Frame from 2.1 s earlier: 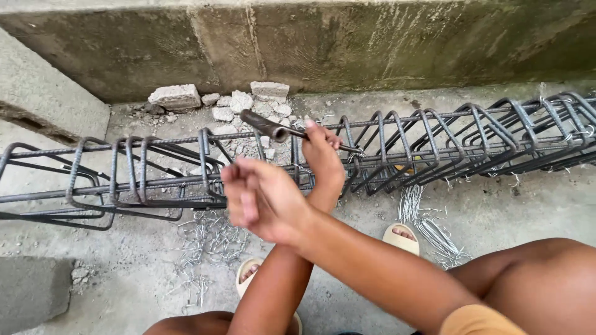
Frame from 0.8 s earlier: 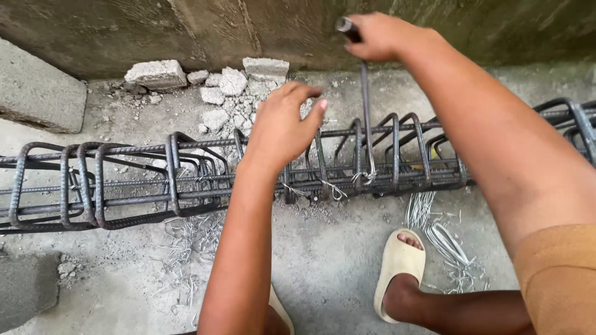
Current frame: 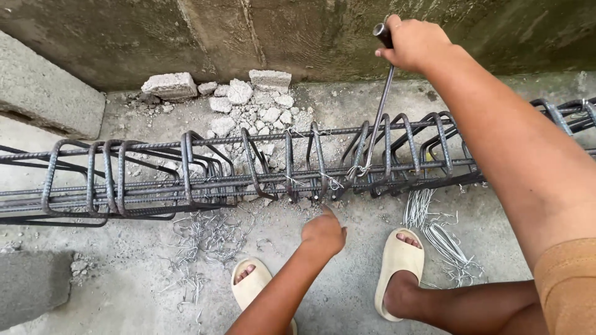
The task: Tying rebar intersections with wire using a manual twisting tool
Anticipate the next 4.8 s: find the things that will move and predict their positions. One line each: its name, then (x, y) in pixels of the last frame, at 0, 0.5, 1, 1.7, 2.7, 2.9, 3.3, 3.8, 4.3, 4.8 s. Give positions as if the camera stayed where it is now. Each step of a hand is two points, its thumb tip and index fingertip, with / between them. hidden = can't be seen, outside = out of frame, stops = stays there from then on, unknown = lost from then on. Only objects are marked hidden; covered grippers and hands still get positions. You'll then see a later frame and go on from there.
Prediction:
T-handle metal wire twisting hook: (385, 95) (351, 103) (401, 99) (388, 114) (434, 222) (398, 255) (416, 253) (433, 250) (426, 193) (404, 189)
left hand: (343, 227)/(318, 206) (373, 186)/(371, 202) (365, 183)/(355, 191) (367, 185)/(362, 188) (357, 191)/(355, 192) (357, 189)/(358, 188) (356, 187)/(345, 187) (357, 183)/(348, 183) (359, 185)/(350, 182) (361, 179)/(349, 182)
right hand: (379, 51)/(398, 31) (319, 63)/(331, 48) (402, 57)/(409, 49) (376, 78)/(387, 78) (491, 263)/(472, 243) outside/(426, 305) (429, 319)/(430, 311) (436, 318)/(435, 313) (471, 264)/(469, 248) (453, 232)/(459, 216)

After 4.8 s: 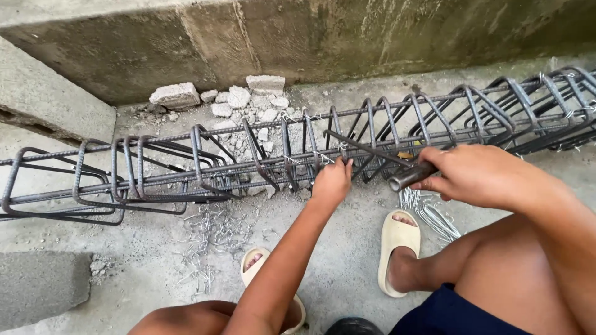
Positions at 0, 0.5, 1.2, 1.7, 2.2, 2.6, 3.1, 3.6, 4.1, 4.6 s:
T-handle metal wire twisting hook: (382, 155) (426, 145) (419, 198) (423, 203) (430, 202) (401, 221) (220, 213) (191, 190) (207, 172) (220, 157)
left hand: (350, 163)/(340, 167) (348, 163)/(334, 162) (336, 169)/(334, 108) (338, 170)/(335, 135) (341, 170)/(348, 115) (388, 226)/(381, 234) (228, 200)/(245, 230) (187, 171)/(205, 201) (211, 151)/(230, 178) (220, 134)/(238, 155)
right hand: (425, 185)/(430, 173) (490, 180)/(474, 166) (467, 227)/(471, 215) (458, 232)/(472, 216) (462, 230)/(474, 213) (435, 244)/(430, 202) (444, 190)/(444, 201) (409, 199)/(404, 193) (404, 191)/(405, 182) (403, 186)/(400, 179)

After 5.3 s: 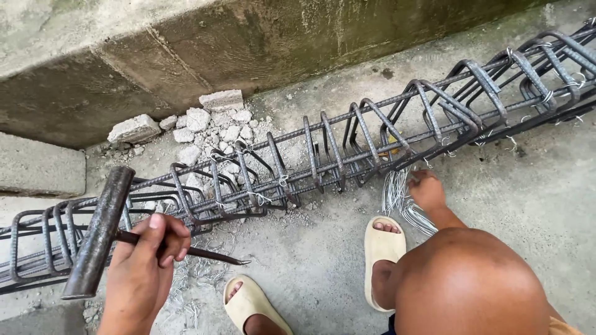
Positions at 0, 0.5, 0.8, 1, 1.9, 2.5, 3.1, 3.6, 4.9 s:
T-handle metal wire twisting hook: (156, 244) (172, 243) (160, 265) (118, 282) (127, 256) (40, 269) (161, 275) (190, 300) (208, 310)
folded silver tie wire: hidden hidden hidden hidden (455, 195) (331, 52) (160, 213) hidden (231, 260)
left hand: (156, 216)/(183, 234) (185, 219)/(206, 234) (176, 237)/(193, 244) (131, 258)/(147, 262) (137, 230)/(164, 241) (39, 226)/(61, 217) (135, 252)/(164, 184) (248, 296)/(224, 262) (235, 278)/(248, 252)
right hand: (412, 182)/(412, 174) (440, 203)/(439, 192) (442, 212)/(439, 203) (448, 207)/(446, 195) (461, 203)/(462, 198) (381, 107)/(367, 73) (218, 249)/(203, 218) (223, 263)/(206, 198) (232, 251)/(201, 241)

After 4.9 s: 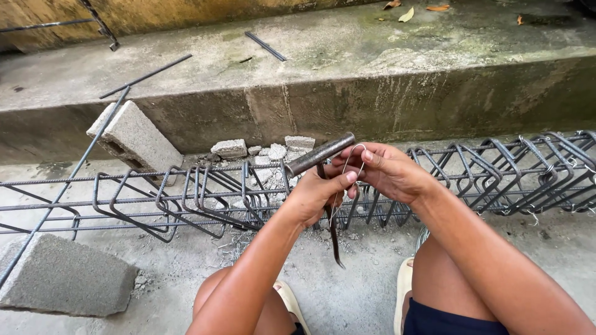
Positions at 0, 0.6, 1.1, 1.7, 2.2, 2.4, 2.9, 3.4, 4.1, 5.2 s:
T-handle metal wire twisting hook: (328, 197) (331, 198) (338, 200) (341, 199) (343, 197) (348, 196) (322, 210) (351, 278) (355, 289) (329, 263)
folded silver tie wire: (355, 164) (359, 155) (360, 158) (363, 157) (362, 152) (364, 148) hidden hidden hidden hidden
left hand: (356, 172)/(359, 169) (353, 166)/(356, 177) (350, 165)/(355, 184) (356, 166)/(360, 181) (355, 163)/(359, 186) (356, 162)/(363, 178) (353, 196)/(337, 213) (346, 282)/(352, 285) (358, 294)/(368, 288) (337, 266)/(345, 263)
right hand: (364, 151)/(343, 151) (369, 144)/(349, 143) (369, 148)/(350, 147) (369, 148)/(354, 146) (367, 142)/(354, 144) (367, 139)/(354, 142) (363, 187)/(359, 181) (381, 265)/(382, 261) (402, 300)/(403, 306) (372, 260)/(377, 256)

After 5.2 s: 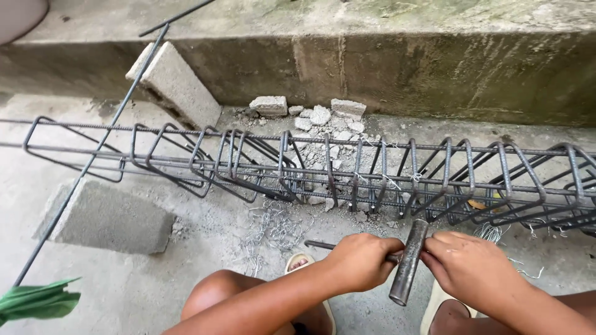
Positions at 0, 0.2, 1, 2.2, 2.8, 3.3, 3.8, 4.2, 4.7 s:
T-handle metal wire twisting hook: (377, 255) (378, 256) (391, 244) (386, 194) (411, 231) (467, 273) (490, 311) (477, 308) (483, 302)
folded silver tie wire: hidden hidden hidden hidden hidden hidden (457, 226) (455, 216) (473, 209)
left hand: (387, 260)/(396, 258) (387, 260)/(400, 259) (406, 255)/(408, 255) (404, 169)/(423, 166) (428, 239)/(432, 206) (369, 184)/(365, 183) (455, 210)/(474, 213) (445, 224)/(452, 199) (447, 261)/(465, 254)
right hand: (427, 258)/(434, 255) (425, 254)/(430, 244) (433, 236)/(451, 237) (446, 187)/(441, 160) (434, 217)/(432, 191) (501, 264)/(493, 231) (460, 252)/(467, 248) (466, 244)/(475, 242) (482, 235)/(491, 235)

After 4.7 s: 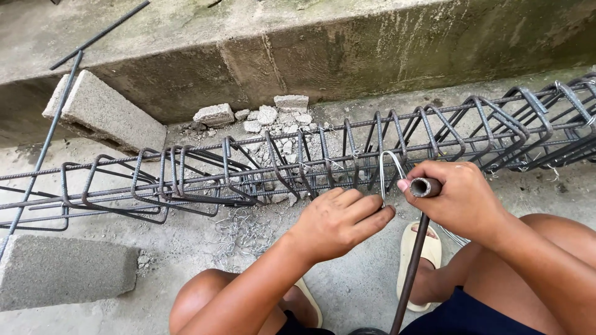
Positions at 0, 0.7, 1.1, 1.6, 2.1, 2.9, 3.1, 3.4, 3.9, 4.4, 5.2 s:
T-handle metal wire twisting hook: (417, 247) (441, 241) (437, 225) (440, 221) (429, 227) (462, 182) (473, 157) (422, 181) (392, 182) (385, 175) (395, 150)
folded silver tie wire: (389, 167) (387, 145) hidden hidden hidden hidden hidden hidden (350, 123) (349, 122) (351, 113)
left hand: (376, 219)/(388, 209) (385, 160)/(387, 163) (331, 112)/(331, 108) (335, 117)/(335, 119) (346, 120)/(345, 122) (341, 108)/(340, 112) (342, 110)/(340, 114) (344, 107)/(345, 110) (344, 110)/(344, 113) (345, 112)/(347, 114) (347, 114)/(346, 116)
right hand: (404, 189)/(412, 187) (421, 200)/(425, 194) (421, 193)/(436, 185) (424, 198)/(437, 189) (440, 218)/(446, 207) (482, 167)/(477, 173) (510, 185)/(487, 156) (434, 209)/(432, 183) (397, 208)/(401, 185) (394, 193)/(393, 175) (410, 165)/(407, 160)

